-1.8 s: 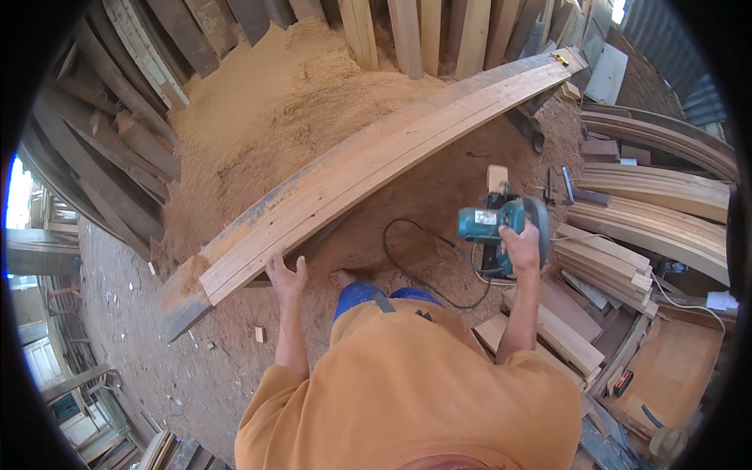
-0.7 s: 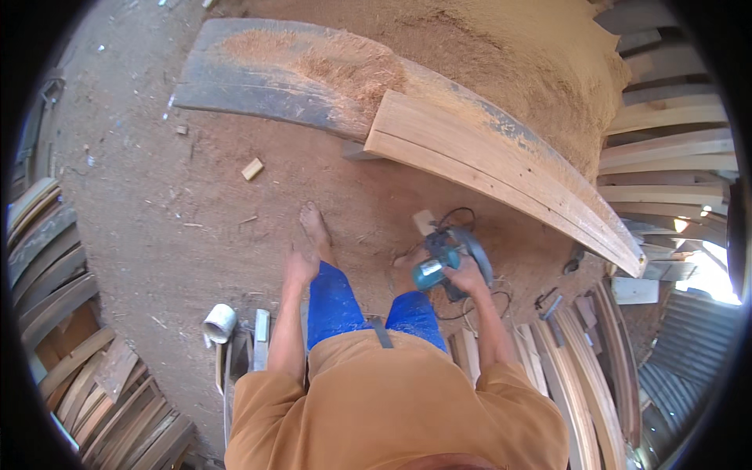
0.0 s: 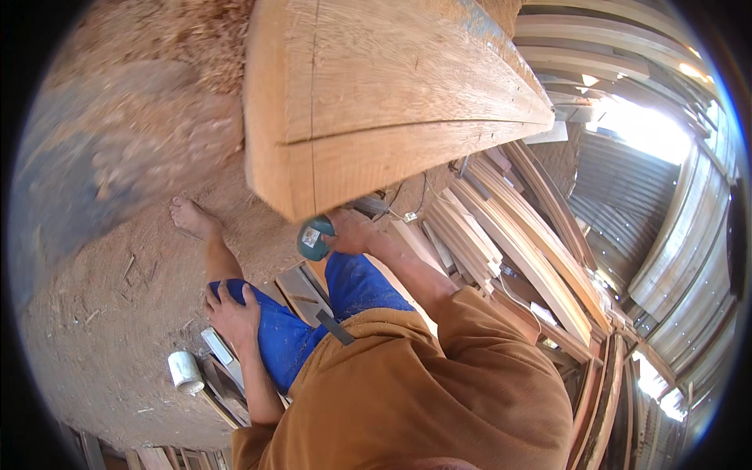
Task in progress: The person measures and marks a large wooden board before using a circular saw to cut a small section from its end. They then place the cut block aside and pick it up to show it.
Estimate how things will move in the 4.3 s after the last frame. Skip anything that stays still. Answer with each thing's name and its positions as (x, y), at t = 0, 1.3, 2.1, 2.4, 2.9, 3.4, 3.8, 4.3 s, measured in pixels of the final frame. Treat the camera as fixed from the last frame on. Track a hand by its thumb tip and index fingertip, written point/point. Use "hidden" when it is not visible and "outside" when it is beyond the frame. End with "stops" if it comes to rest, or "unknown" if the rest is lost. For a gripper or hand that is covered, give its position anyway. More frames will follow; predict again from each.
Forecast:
teal circular saw: (329, 233) (355, 201) (406, 242) (386, 243) (379, 225) (385, 190) (382, 181) (384, 172)
left hand: (243, 291)/(221, 282) (256, 284)/(244, 270) (465, 111)/(504, 106) (471, 110)/(510, 101) (474, 117)/(520, 108) (482, 121)/(528, 108) (483, 125)/(525, 113) (472, 116)/(516, 110)
right hand: (326, 239)/(326, 217) (344, 232)/(343, 216) (393, 240)/(391, 239) (374, 235)/(371, 236) (371, 211)/(367, 213) (388, 175)/(384, 174) (383, 171)/(384, 164) (388, 172)/(391, 170)

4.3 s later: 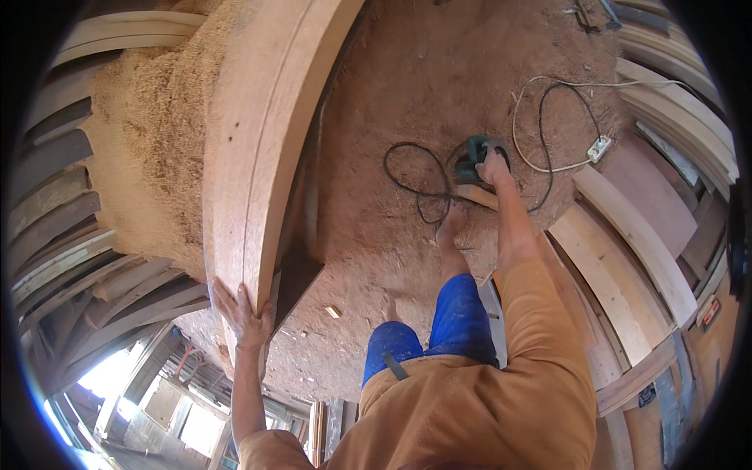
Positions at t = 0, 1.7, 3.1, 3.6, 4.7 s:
left hand: (263, 301)/(239, 284) (318, 68)/(294, 33) outside outside (347, 96)/(352, 97)
right hand: (479, 164)/(490, 149) (566, 78)/(566, 79) unknown

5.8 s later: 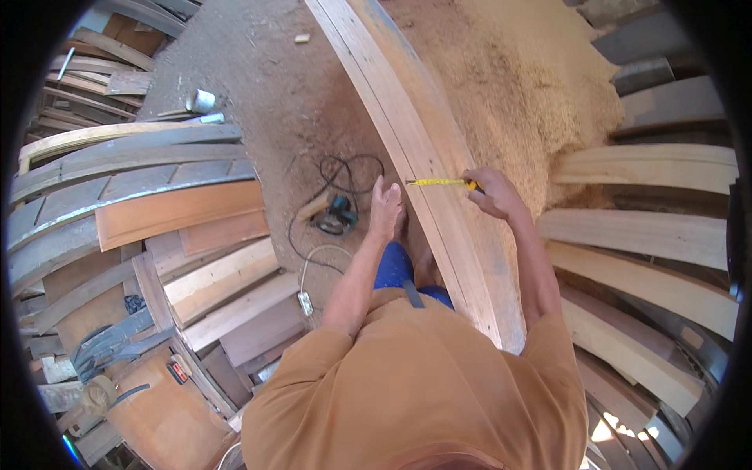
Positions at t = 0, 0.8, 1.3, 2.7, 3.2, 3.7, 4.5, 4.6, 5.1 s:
yellow and black tape measure: (472, 183) outside outside outside outside outside outside outside (440, 46)
left hand: (399, 187)/(381, 180) (381, 36)/(348, 21) (382, 27)/(355, 12) (382, 29)/(367, 21) (381, 31)/(367, 23) (382, 31)/(368, 23) (382, 28)/(366, 22) (382, 27)/(366, 21) (382, 26)/(363, 13)
right hand: (470, 194)/(464, 179) (383, 6)/outside outside outside outside outside outside outside (434, 59)/(449, 50)

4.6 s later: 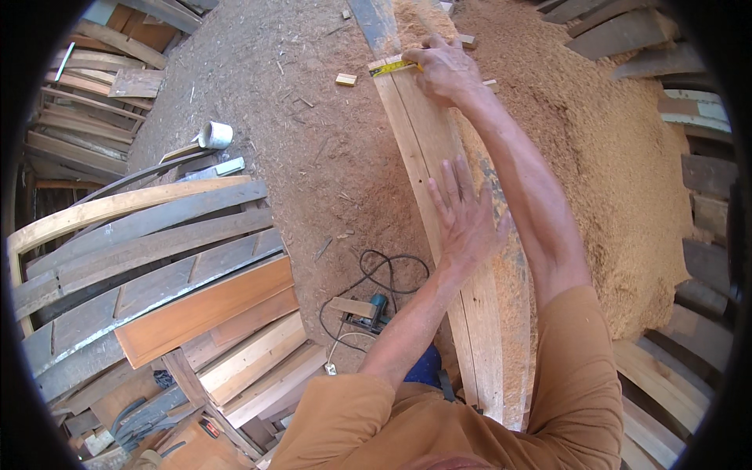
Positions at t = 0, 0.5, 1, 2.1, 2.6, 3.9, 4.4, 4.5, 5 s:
long pinkish board with saw line: (476, 291) (476, 291) (476, 291) (483, 384) (477, 373) (492, 339) (487, 362) (482, 363) (499, 407)
yellow and black tape measure: (424, 65) (558, 260) (539, 408) hidden hidden hidden hidden outside outside
left hand: (506, 215)/(484, 183) (503, 202)/(481, 159) (456, 300)/(418, 274) (491, 387)/(482, 375) (496, 402)/(484, 390) (502, 413)/(496, 402) (491, 379)/(497, 354) (489, 374)/(498, 348) (473, 407)/(505, 361)
right hand: (422, 73)/(409, 55) (543, 263)/(560, 244) (534, 411)/(550, 405) outside (504, 459)/(498, 461) (482, 429)/(504, 417) (490, 457)/(500, 448) (485, 461)/(496, 452) outside

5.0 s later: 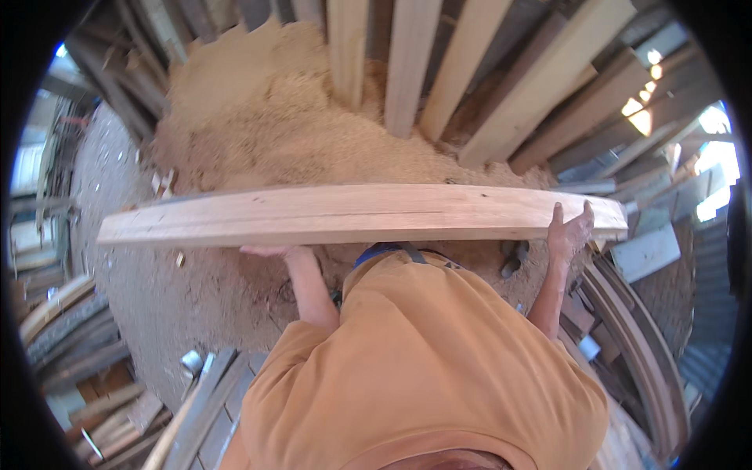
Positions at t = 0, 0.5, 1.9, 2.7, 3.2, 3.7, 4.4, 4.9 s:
long pinkish board with saw line: (364, 214) (347, 202) (147, 232) outside outside outside outside outside
left hand: (241, 251)/(245, 216) (205, 261)/(205, 183) unknown
right hand: (561, 206)/(589, 201) (546, 215)/(533, 214) (385, 169)/(370, 185) (485, 191)/(486, 191) (487, 216)/(495, 213) (487, 209)/(489, 210) (494, 211)/(492, 213) (495, 205)/(495, 206)

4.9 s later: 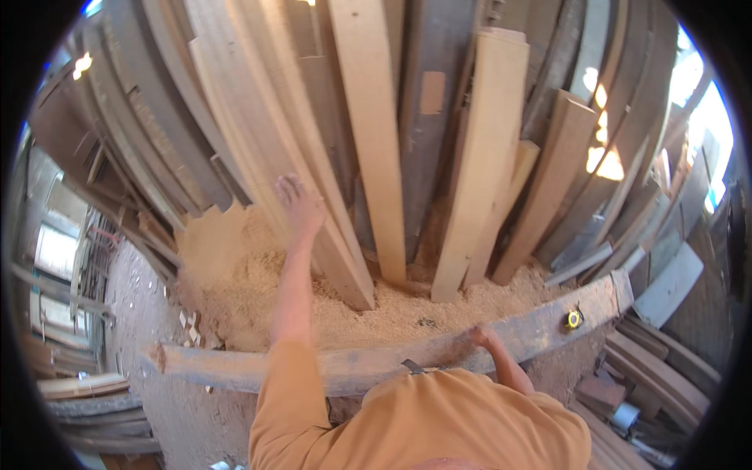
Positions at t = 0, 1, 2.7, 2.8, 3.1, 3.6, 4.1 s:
pale yellow wooden board: (484, 164) (470, 190) (322, 225) (320, 227) (295, 280) (293, 326) (339, 369)
left hand: (318, 198)/(290, 174) (388, 340)/(375, 322) (349, 270)/(353, 248) (347, 273)/(353, 251) (338, 308)/(339, 280) (226, 356)/(234, 322) (268, 378)/(281, 368)
right hand: (467, 334)/(470, 334) (465, 117)/(514, 92) (452, 263)/(447, 239) (448, 277)/(443, 252) (419, 306)/(420, 282) (375, 328)/(380, 303) (368, 358)/(383, 346)

